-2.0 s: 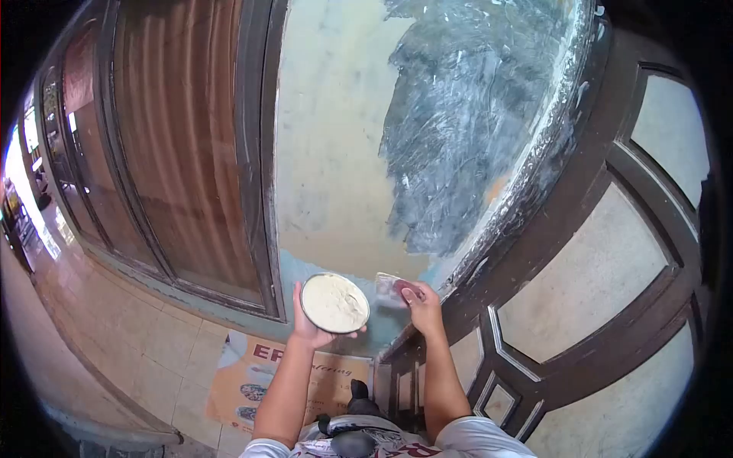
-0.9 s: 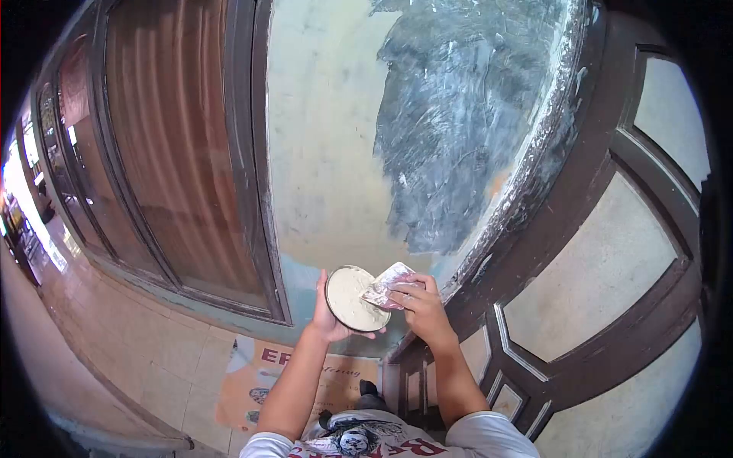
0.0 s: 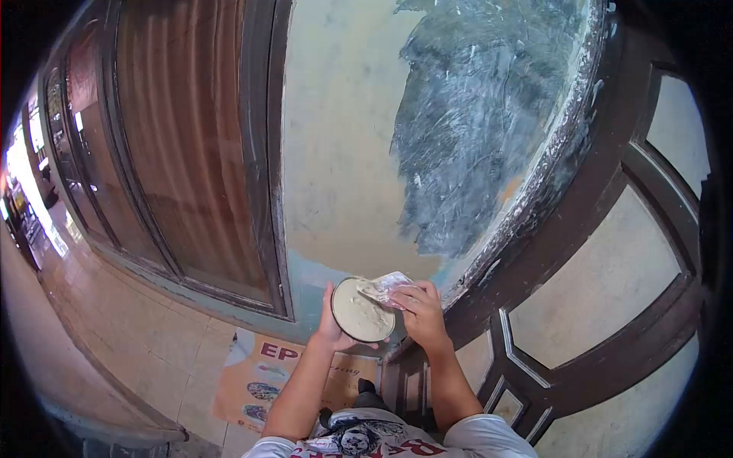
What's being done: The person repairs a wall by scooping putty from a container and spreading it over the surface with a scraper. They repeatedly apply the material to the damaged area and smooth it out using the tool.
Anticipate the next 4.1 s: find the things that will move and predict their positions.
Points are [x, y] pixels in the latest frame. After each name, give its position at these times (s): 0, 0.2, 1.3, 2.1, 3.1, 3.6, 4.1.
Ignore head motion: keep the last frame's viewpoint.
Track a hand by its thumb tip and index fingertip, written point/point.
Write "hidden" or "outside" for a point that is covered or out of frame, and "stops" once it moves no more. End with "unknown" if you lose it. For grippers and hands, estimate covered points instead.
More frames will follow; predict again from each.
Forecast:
round container of cream putty: [363, 310] [350, 326] [324, 333] [319, 333] stops
putty scraper with red handle: [387, 289] [406, 283] [406, 258] [412, 243] [406, 267] [426, 235] [425, 228]
left hand: [324, 281]/[378, 288] [308, 302]/[356, 301] [282, 317]/[333, 311] [277, 318]/[323, 309] stops
right hand: [405, 306]/[392, 295] [421, 294]/[416, 286] [414, 257]/[414, 253] [419, 247]/[420, 246] [418, 266]/[417, 264] [437, 241]/[437, 238] [437, 232]/[437, 227]

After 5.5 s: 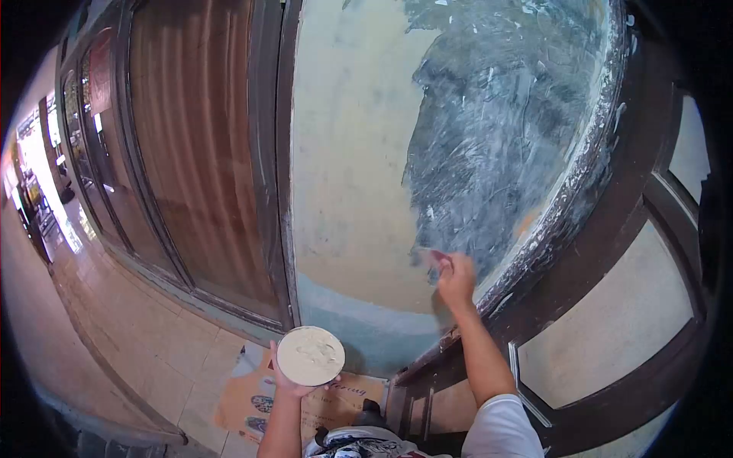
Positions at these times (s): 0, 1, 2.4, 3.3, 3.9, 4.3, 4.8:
round container of cream putty: [310, 356] [346, 323] [385, 321] [383, 294] [399, 299] [391, 299] [385, 300]
putty scraper with red handle: [434, 256] [384, 308] [421, 333] [436, 314] [448, 310] [439, 312] [429, 314]
left hand: [269, 341]/[323, 336] [305, 297]/[359, 296] [352, 288]/[401, 298] [345, 256]/[407, 276] [359, 265]/[416, 278] [348, 268]/[408, 278] [347, 266]/[402, 282]
right hand: [445, 263]/[445, 259] [373, 296]/[365, 295] [416, 311]/[406, 312] [451, 336]/[434, 321] [461, 333]/[445, 323] [449, 334]/[435, 325] [437, 333]/[424, 327]

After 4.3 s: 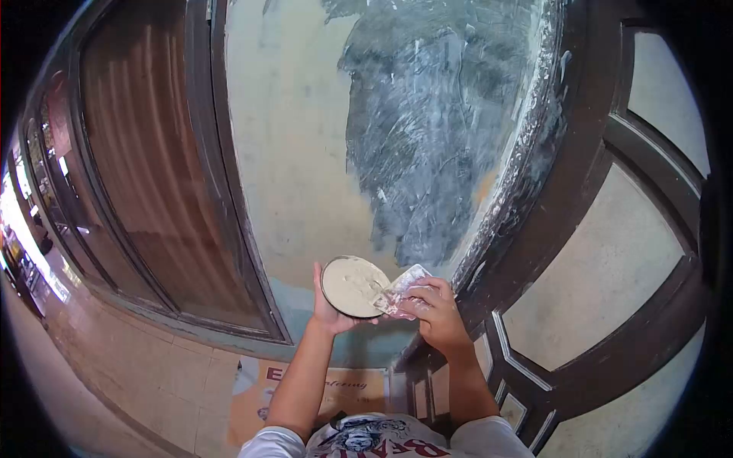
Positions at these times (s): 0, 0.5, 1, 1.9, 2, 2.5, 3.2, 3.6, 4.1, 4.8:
round container of cream putty: [356, 287] [351, 289] [350, 291] [322, 333] [319, 334] [314, 339] [311, 341] [312, 339] [313, 334] [314, 327]
putty scraper with red handle: [404, 292] [395, 295] [388, 298] [419, 267] [417, 268] [411, 264] [411, 263] [414, 254] stops
left hand: [308, 263]/[369, 264] [307, 262]/[365, 268] [308, 264]/[364, 271] [279, 316]/[327, 309] [276, 314]/[325, 308] [272, 321]/[321, 315] [268, 325]/[318, 318] [270, 322]/[320, 316] [270, 318]/[319, 310] [273, 310]/[320, 302]
right hand: [420, 312]/[402, 306] [407, 314]/[392, 309] [400, 314]/[386, 310] [428, 261]/[434, 259] [422, 265]/[431, 259] [417, 261]/[426, 259] [417, 261]/[425, 259] [419, 254]/[427, 251] stops

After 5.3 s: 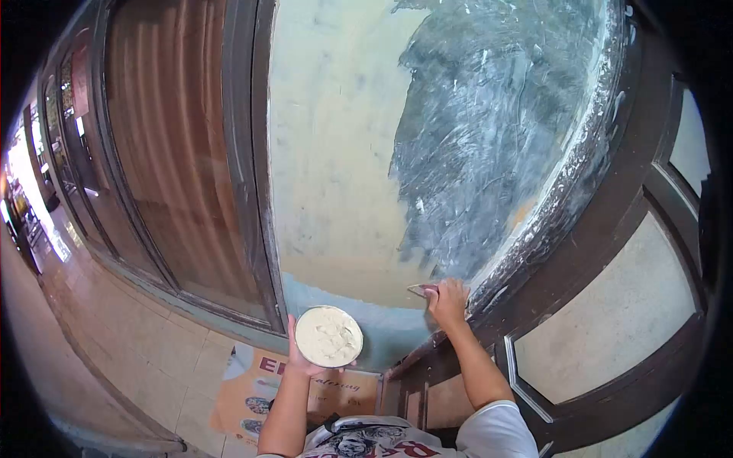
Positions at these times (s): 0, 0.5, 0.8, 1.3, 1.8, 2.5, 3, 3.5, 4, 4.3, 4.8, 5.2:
round container of cream putty: [329, 337] [331, 336] [329, 339] [326, 341] [328, 339] [329, 342] [328, 341] [329, 344] [323, 347] [329, 348] [358, 337] [338, 345]
putty scraper with red handle: [424, 291] [445, 259] [439, 270] [450, 261] [435, 289] [439, 288] [461, 263] [440, 290] [440, 291] [435, 292] [408, 314] [388, 333]
left hand: [286, 314]/[338, 313] [288, 313]/[341, 311] [285, 315]/[333, 310] [283, 317]/[336, 316] [285, 317]/[340, 316] [285, 322]/[335, 316] [287, 322]/[339, 320] [288, 323]/[340, 322] [282, 325]/[333, 324] [287, 326]/[340, 325] [319, 310]/[366, 311] [292, 318]/[334, 312]
right hand: [432, 289]/[440, 289] [449, 259]/[459, 263] [439, 271]/[450, 273] [456, 261]/[463, 264] [438, 287]/[450, 287] [448, 284]/[458, 284] [465, 264]/[475, 266] [447, 291]/[457, 292] [445, 286]/[455, 285] [440, 291]/[450, 291] [402, 301]/[398, 295] [377, 322]/[374, 322]

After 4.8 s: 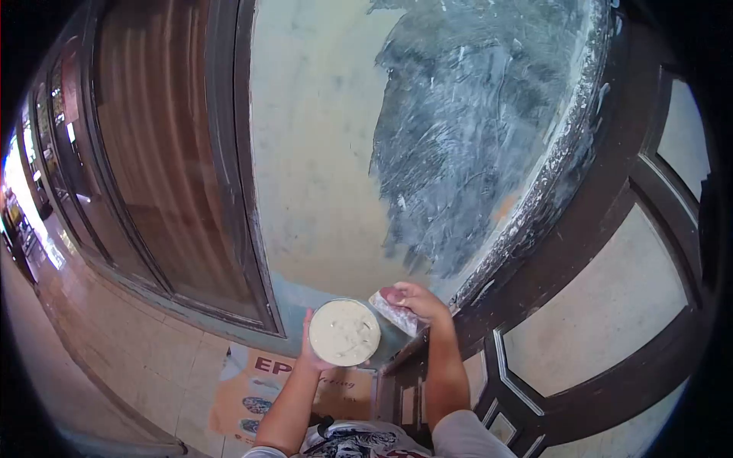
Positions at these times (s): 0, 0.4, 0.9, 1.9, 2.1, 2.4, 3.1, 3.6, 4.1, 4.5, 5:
round container of cream putty: [345, 333] [326, 341] [293, 337] [301, 351] [305, 352] [310, 353] [311, 358] [316, 370] [303, 368] [311, 352] [313, 350]
putty scraper with red handle: [394, 309] [376, 328] [352, 325] [350, 339] [351, 340] [356, 340] [355, 336] [361, 332] [424, 314] [441, 282] [441, 275]
left hand: [306, 308]/[352, 307] [281, 316]/[321, 309] [254, 311]/[307, 313] [262, 320]/[319, 331] [267, 319]/[323, 333] [272, 321]/[327, 335] [274, 325]/[327, 336] [282, 339]/[334, 351] [265, 343]/[315, 346] [269, 332]/[320, 327] [273, 333]/[321, 326]
right hand: [388, 297]/[384, 291] [365, 318]/[362, 318] [362, 323]/[367, 313] [358, 358]/[343, 348] [359, 359]/[343, 351] [362, 360]/[344, 349] [361, 359]/[343, 348] [372, 353]/[360, 342] [435, 319]/[433, 313] [447, 279]/[454, 275] [440, 274]/[453, 271]

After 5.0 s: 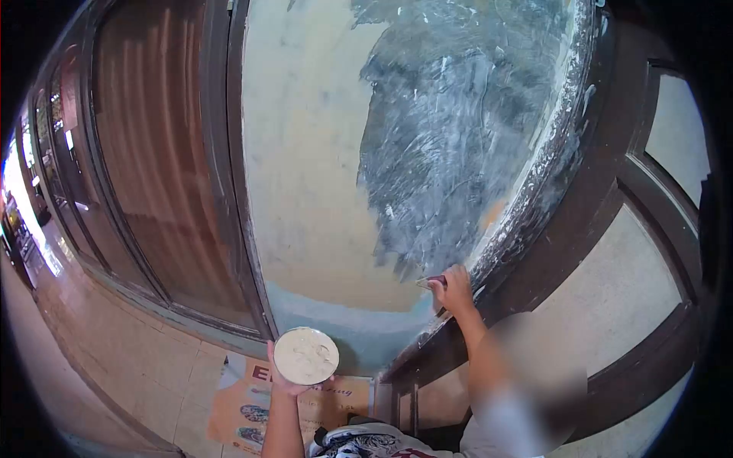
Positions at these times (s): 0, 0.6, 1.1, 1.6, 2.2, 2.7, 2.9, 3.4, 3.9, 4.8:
round container of cream putty: [306, 356] [308, 361] [304, 364] [307, 362] [304, 360] [303, 355] [309, 349] [316, 345] [311, 351] [327, 349]
putty scraper with red handle: [432, 282] [432, 281] [438, 266] [435, 279] [439, 264] [431, 273] [430, 277] [450, 260] [428, 291] [440, 270]
left hand: [266, 339]/[313, 333] [270, 343]/[313, 337] [265, 346]/[311, 341] [269, 347]/[318, 343] [266, 343]/[314, 339] [263, 337]/[316, 334] [269, 331]/[320, 328] [279, 326]/[326, 323] [272, 332]/[320, 329] [292, 329]/[339, 329]
right hand: [431, 282]/[443, 278] [435, 279]/[446, 276] [439, 263]/[450, 265] [438, 278]/[448, 277] [437, 265]/[448, 265] [433, 275]/[443, 276] [431, 277]/[440, 278] [447, 260]/[461, 262] [432, 288]/[442, 287] [441, 268]/[451, 269]

